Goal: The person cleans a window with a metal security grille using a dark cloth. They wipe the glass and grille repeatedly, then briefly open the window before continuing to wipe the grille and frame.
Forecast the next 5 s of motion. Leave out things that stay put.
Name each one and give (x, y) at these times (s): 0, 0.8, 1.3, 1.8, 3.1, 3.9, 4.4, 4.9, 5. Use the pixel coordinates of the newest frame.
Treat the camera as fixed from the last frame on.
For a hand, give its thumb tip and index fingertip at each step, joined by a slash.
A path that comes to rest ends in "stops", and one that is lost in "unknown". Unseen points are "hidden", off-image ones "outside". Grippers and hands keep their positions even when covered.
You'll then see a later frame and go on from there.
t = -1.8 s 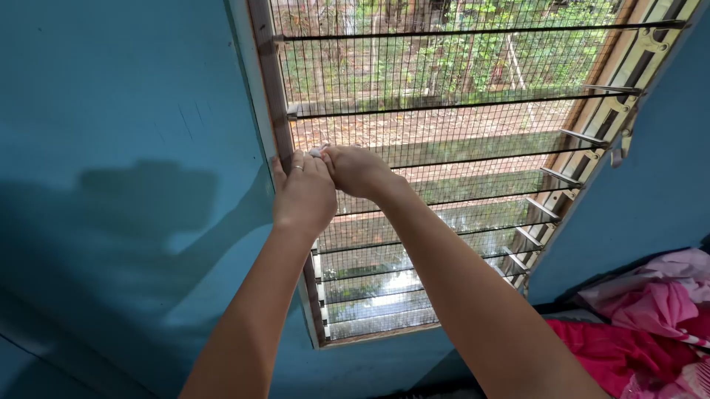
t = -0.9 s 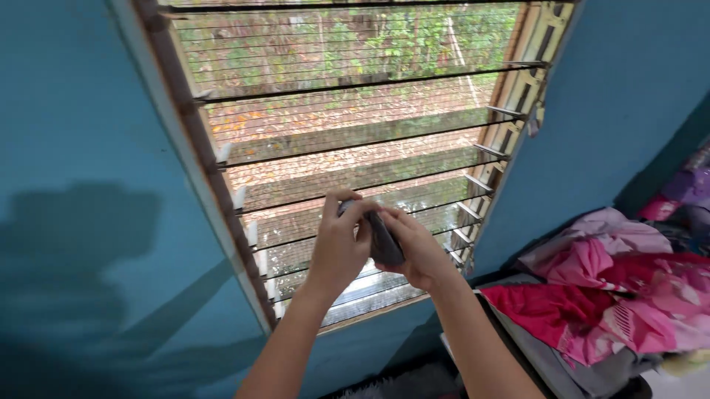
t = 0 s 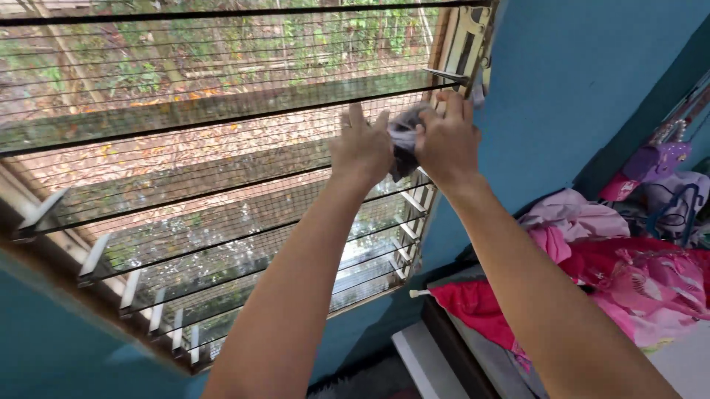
dark gray cloth: (405, 140) (408, 154) (348, 160) (257, 184) (30, 237) (333, 286) (394, 163) (401, 167) (393, 168)
left hand: (384, 138)/(382, 111) (397, 136)/(395, 140) (327, 146)/(325, 147) (220, 166)/(226, 174) (15, 251)/outside (312, 291)/(342, 240) (154, 267)/(119, 244) (108, 268)/(71, 258) (97, 268)/(66, 259)
right hand: (423, 132)/(423, 124) (391, 128)/(394, 140) (326, 135)/(343, 153) (236, 157)/(258, 167) (38, 229)/(39, 197) (349, 255)/(316, 259) (368, 182)/(402, 151) (360, 177)/(376, 160) (355, 175)/(369, 173)

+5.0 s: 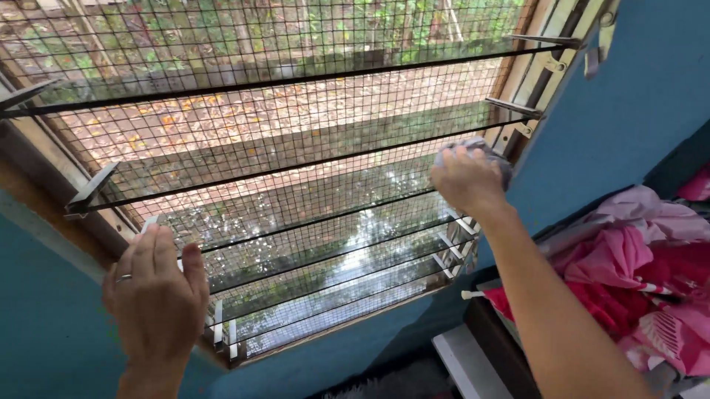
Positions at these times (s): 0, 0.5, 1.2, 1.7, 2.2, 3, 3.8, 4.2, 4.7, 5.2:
dark gray cloth: (479, 158) (355, 193) (202, 222) (319, 204) (444, 158) (501, 228) (485, 190) (479, 186) (485, 187) (453, 201)
left hand: (194, 245)/(164, 234) (154, 244)/(148, 229) (100, 252)/(146, 226) (141, 257)/(159, 238) (124, 258)/(153, 243) (144, 295)/(139, 274) (205, 296)/(197, 284) (205, 296)/(203, 287) (198, 289)/(203, 285) (209, 270)/(199, 286)
right hand: (438, 164)/(447, 164) (303, 202)/(321, 199) (151, 267)/(146, 232) (310, 235)/(300, 215) (458, 170)/(457, 168) (527, 226)/(518, 217) (461, 201)/(473, 182) (450, 191)/(454, 185) (444, 187)/(448, 182) (465, 208)/(462, 199)

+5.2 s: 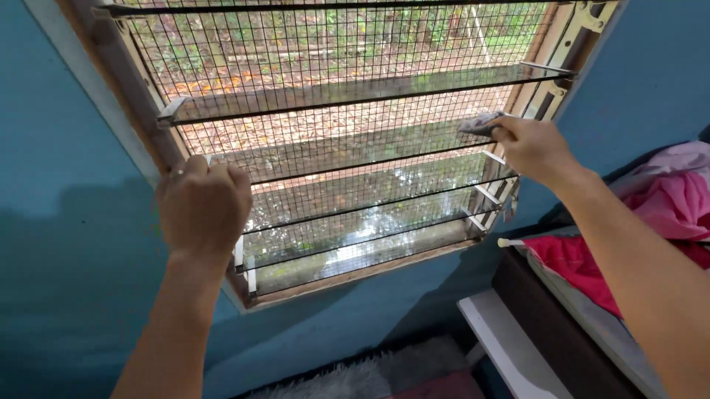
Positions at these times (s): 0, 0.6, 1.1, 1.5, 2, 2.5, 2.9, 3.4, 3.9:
dark gray cloth: (484, 125) (563, 109) (504, 114) (408, 136) (259, 156) (255, 159) (393, 142) (471, 136) (513, 189)
left hand: (227, 163)/(216, 184) (215, 156)/(213, 183) (211, 155)/(213, 184) (198, 144)/(209, 183) (166, 147)/(203, 150) (175, 162)/(184, 145) (194, 172)/(200, 162) (189, 178)/(199, 162) (234, 232)/(214, 210)
right hand: (497, 130)/(493, 125) (592, 94)/(582, 97) (472, 120)/(471, 115) (368, 133)/(376, 151) (195, 172)/(208, 165) (225, 197)/(204, 177) (394, 159)/(382, 146) (483, 153)/(483, 139) (550, 186)/(532, 169)

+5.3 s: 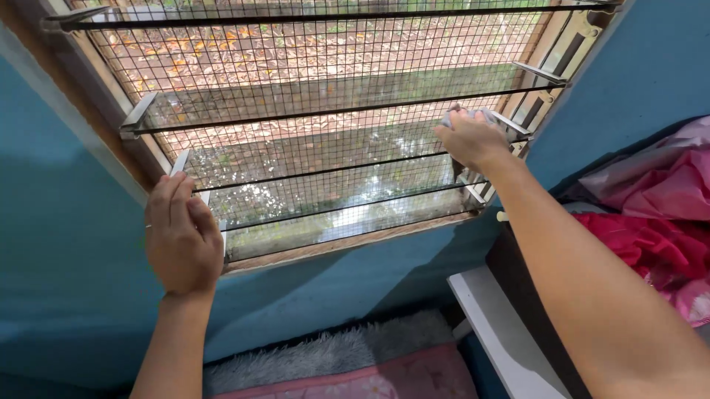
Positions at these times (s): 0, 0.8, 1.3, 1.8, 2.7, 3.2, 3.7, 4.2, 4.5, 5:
dark gray cloth: (468, 127) (290, 152) (241, 153) (305, 158) (492, 138) (518, 187) (496, 173) (483, 172) (480, 166) (433, 165)
left hand: (191, 197)/(191, 180) (183, 192)/(186, 174) (151, 193)/(151, 168) (183, 188)/(163, 167) (195, 192)/(173, 176) (225, 239)/(195, 214) (229, 242)/(210, 220) (227, 243)/(215, 222) (225, 239)/(214, 220) (222, 239)/(208, 219)
right hand: (438, 126)/(451, 120) (232, 158)/(243, 159) (178, 171)/(180, 166) (287, 179)/(255, 158) (491, 167)/(490, 134) (539, 192)/(546, 184) (490, 168)/(500, 159) (453, 168)/(470, 150) (461, 155)/(465, 150) (405, 158)/(407, 159)

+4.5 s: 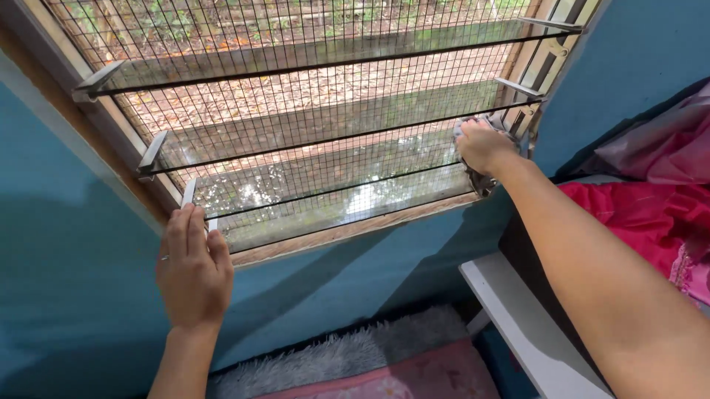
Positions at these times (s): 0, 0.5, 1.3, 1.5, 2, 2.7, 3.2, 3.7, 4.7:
dark gray cloth: (481, 146) (432, 146) (259, 183) (243, 186) (269, 198) (480, 157) (483, 216) (459, 175) (366, 199)
left hand: (212, 229)/(198, 209) (208, 228)/(191, 207) (193, 250)/(166, 203) (191, 254)/(161, 205) (196, 260)/(173, 206) (193, 267)/(177, 220) (213, 284)/(197, 242) (210, 283)/(199, 244) (214, 280)/(202, 243)
right hand: (461, 136)/(465, 132) (402, 141)/(404, 143) (198, 191)/(208, 185) (190, 200)/(199, 193) (259, 229)/(241, 201) (488, 164)/(492, 153) (516, 206)/(499, 186) (432, 188)/(452, 180) (331, 199)/(337, 195)

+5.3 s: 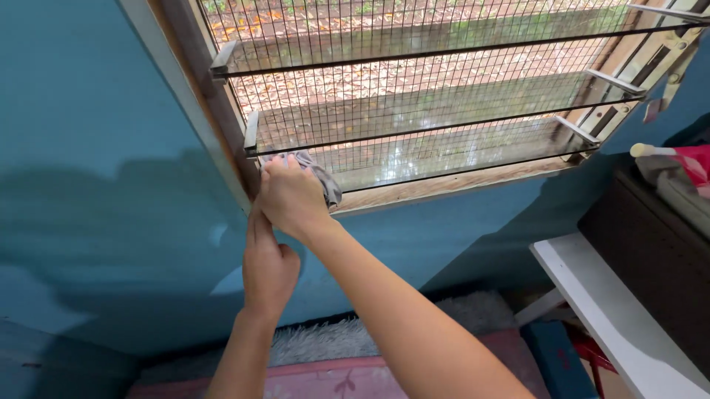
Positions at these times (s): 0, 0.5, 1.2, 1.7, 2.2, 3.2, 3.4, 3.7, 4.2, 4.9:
dark gray cloth: (314, 177) (304, 190) (393, 245) (557, 183) outside outside outside outside outside (681, 3)
left hand: (275, 246)/(262, 194) (278, 236)/(236, 185) (381, 232)/(345, 183) (540, 134)/(519, 99) outside outside outside outside outside outside
right hand: (262, 172)/(266, 177) (270, 210)/(265, 195) (402, 201)/(383, 218) (566, 95)/(543, 78) outside outside outside outside outside outside/(706, 8)

